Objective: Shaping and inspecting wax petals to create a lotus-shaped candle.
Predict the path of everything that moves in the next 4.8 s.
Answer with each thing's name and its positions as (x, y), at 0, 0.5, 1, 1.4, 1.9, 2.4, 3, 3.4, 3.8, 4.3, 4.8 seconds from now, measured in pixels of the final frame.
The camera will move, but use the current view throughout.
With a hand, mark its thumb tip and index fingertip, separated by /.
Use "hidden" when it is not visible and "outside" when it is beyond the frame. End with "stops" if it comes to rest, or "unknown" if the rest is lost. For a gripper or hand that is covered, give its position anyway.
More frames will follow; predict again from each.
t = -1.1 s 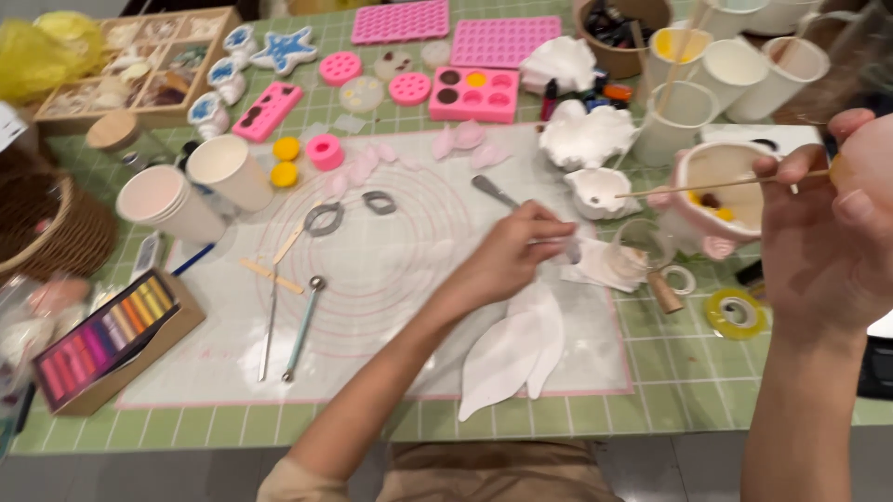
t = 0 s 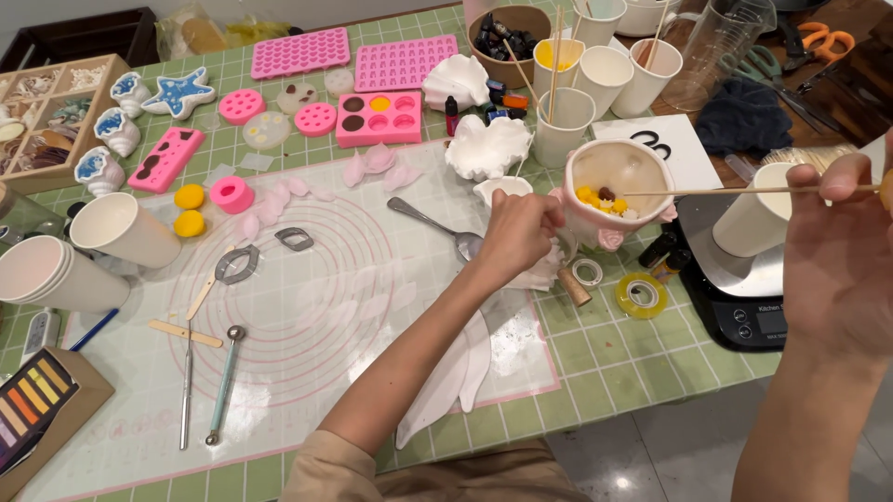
pink and yellow wax lotus on a wooden stick: (885, 184) (880, 191) (597, 203) (446, 195) (468, 222) (456, 222) (458, 242) (464, 239) (488, 228) (432, 159) (383, 166)
left hand: (538, 236)/(557, 229) (546, 230)/(557, 219) (472, 239)/(471, 185) (422, 248)/(402, 189) (428, 258)/(430, 231) (402, 275)/(396, 244) (408, 286)/(397, 259) (409, 286)/(401, 255) (407, 287)/(375, 226) (402, 228)/(385, 193) (362, 200)/(368, 176)
right hand: outside/(878, 172) (847, 237)/(877, 158) (526, 240)/(603, 132) (387, 249)/(432, 135) (391, 279)/(444, 134) (412, 269)/(462, 159) (419, 269)/(457, 176) (425, 266)/(462, 167) (423, 254)/(467, 172) (375, 208)/(440, 94) (340, 245)/(395, 94)

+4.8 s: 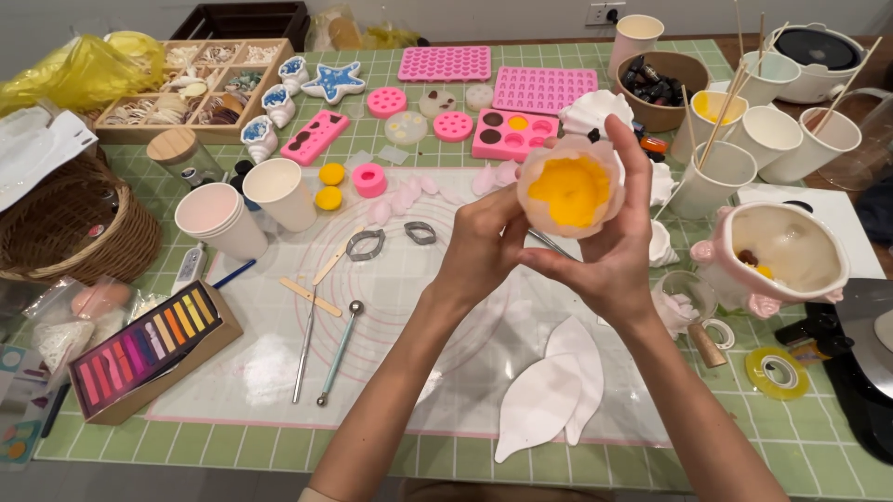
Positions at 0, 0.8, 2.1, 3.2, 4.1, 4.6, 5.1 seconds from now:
pink and yellow wax lotus on a wooden stick: (571, 190) (629, 204) (616, 235) (570, 203) (373, 177) (300, 258) (287, 257)
left hand: (524, 216)/(541, 195) (527, 209)/(527, 194) (600, 201)/(644, 124) (516, 223)/(522, 178) (348, 194)/(350, 175) (252, 291)/(256, 270) (260, 311)/(257, 303)
right hand: (525, 259)/(613, 125) (569, 241)/(600, 171) (584, 289)/(577, 192) (516, 240)/(566, 156) (534, 278)/(536, 228) (624, 318)/(622, 285) (555, 304)/(549, 280)

